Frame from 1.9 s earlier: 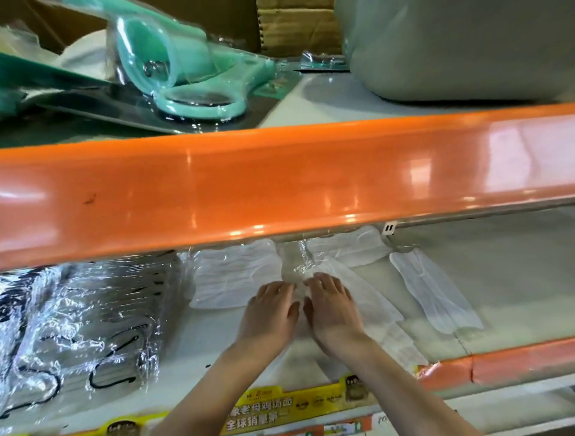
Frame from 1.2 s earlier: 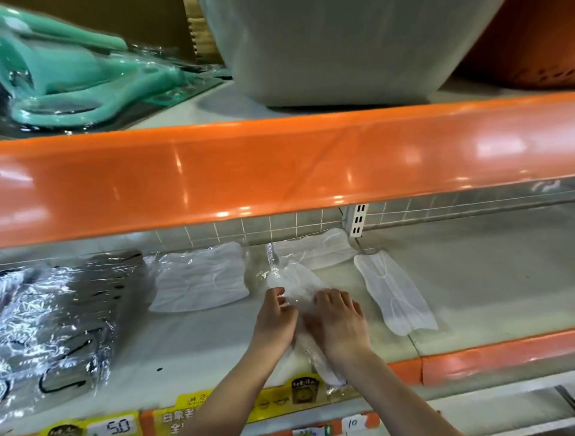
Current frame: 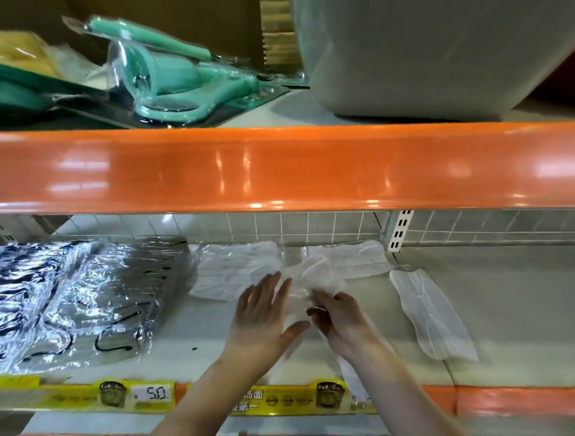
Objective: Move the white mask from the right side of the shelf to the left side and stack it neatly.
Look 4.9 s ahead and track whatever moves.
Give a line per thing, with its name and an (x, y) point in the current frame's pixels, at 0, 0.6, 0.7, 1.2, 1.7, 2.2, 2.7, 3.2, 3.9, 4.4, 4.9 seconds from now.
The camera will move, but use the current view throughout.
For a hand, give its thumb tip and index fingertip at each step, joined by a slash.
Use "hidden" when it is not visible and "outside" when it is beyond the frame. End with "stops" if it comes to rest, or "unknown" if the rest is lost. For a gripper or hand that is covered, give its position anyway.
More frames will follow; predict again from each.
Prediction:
white mask in clear wrapper: (307, 283) (255, 287) (252, 290) (237, 287) (229, 290) (229, 290) (229, 290) (229, 290) (229, 290) hidden hidden
white mask in clear wrapper: (344, 332) (344, 332) (344, 332) (344, 332) (344, 332) (332, 310) (332, 315) (331, 307) (273, 281) (243, 289) (238, 292)
left hand: (302, 317)/(284, 281) (224, 297)/(241, 300) (222, 309)/(238, 300) (219, 293)/(226, 268) (254, 297)/(259, 274) (318, 333)/(319, 324) (320, 318)/(314, 315) (316, 288)/(314, 309) (223, 310)/(256, 282) (207, 308)/(238, 295) (242, 301)/(236, 278)
right hand: (311, 292)/(308, 294) (271, 295)/(282, 271) (261, 303)/(271, 277) (251, 296)/(261, 284) (278, 293)/(280, 295) (323, 323)/(343, 311) (328, 323)/(341, 297) (343, 289)/(359, 261) (296, 287)/(307, 259) (265, 317)/(257, 308) (251, 310)/(247, 305)

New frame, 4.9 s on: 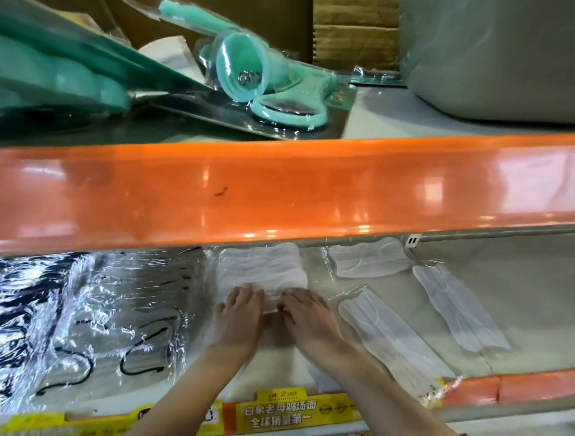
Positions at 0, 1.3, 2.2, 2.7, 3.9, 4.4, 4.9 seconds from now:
white mask in clear wrapper: (268, 298) (254, 303) (254, 303) (254, 303) hidden hidden hidden
white mask in clear wrapper: (394, 342) (387, 328) (384, 311) (325, 294) (264, 307) (265, 306) (256, 308)
left hand: (272, 308)/(262, 284) (367, 320)/(369, 298) (357, 319)/(369, 321) (324, 338)/(308, 302) (253, 316)/(244, 310) (266, 314)/(267, 303) (373, 332)/(375, 321)
right hand: (285, 316)/(279, 311) (376, 312)/(397, 295) (386, 291)/(385, 281) (334, 301)/(334, 295) (283, 300)/(289, 278) (301, 296)/(303, 278) (400, 310)/(386, 298)

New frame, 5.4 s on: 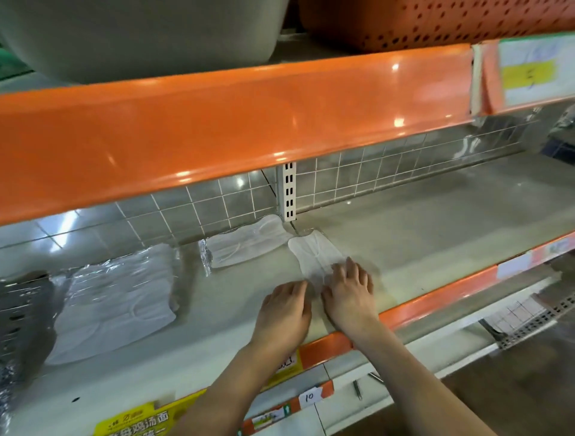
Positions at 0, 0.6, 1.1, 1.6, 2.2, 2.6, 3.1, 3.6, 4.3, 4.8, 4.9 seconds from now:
white mask in clear wrapper: (323, 263) (320, 262) (310, 259) (243, 285) (152, 316) (137, 330) (129, 331) (112, 338) stops
left hand: (308, 295)/(309, 277) (316, 285)/(307, 265) (306, 283)/(308, 268) (203, 298)/(203, 281) (107, 355)/(127, 348) (81, 364)/(112, 350) (91, 360)/(93, 335) (171, 309)/(175, 287) (219, 283)/(207, 266) (212, 256)/(213, 258) (208, 262)/(213, 257)
right hand: (324, 284)/(333, 263) (328, 298)/(328, 289) (329, 274)/(323, 262) (262, 278)/(263, 284) (170, 318)/(171, 310) (186, 327)/(168, 320) (149, 362)/(156, 349) (196, 307)/(192, 284) (266, 257)/(271, 230) (271, 259)/(270, 245) (274, 258)/(273, 245)

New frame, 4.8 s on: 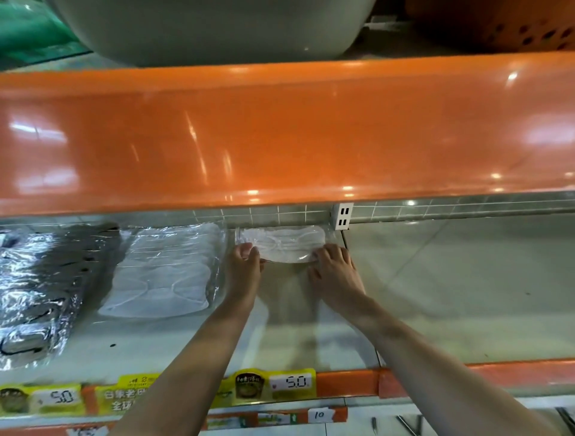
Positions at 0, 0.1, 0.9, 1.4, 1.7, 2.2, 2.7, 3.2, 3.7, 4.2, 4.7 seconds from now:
white mask in clear wrapper: (282, 244) (282, 244) (241, 263) (165, 295) (159, 304) (146, 307) (151, 306) (143, 306) stops
left hand: (253, 247)/(254, 249) (248, 253)/(255, 249) (203, 259)/(200, 252) (139, 307)/(146, 284) (115, 325)/(121, 297) (91, 330)/(107, 294) (156, 322)/(154, 321) (156, 327)/(150, 316) (71, 312)/(81, 287) (81, 307)/(75, 273) (76, 303)/(78, 297)
right hand: (311, 266)/(314, 250) (314, 266)/(316, 252) (277, 283)/(286, 282) (213, 313)/(214, 308) (193, 323)/(195, 318) (189, 322)/(180, 312) (164, 325)/(177, 305) (160, 320)/(175, 299) (171, 299)/(177, 275) (113, 304)/(145, 263) (128, 295)/(142, 271)

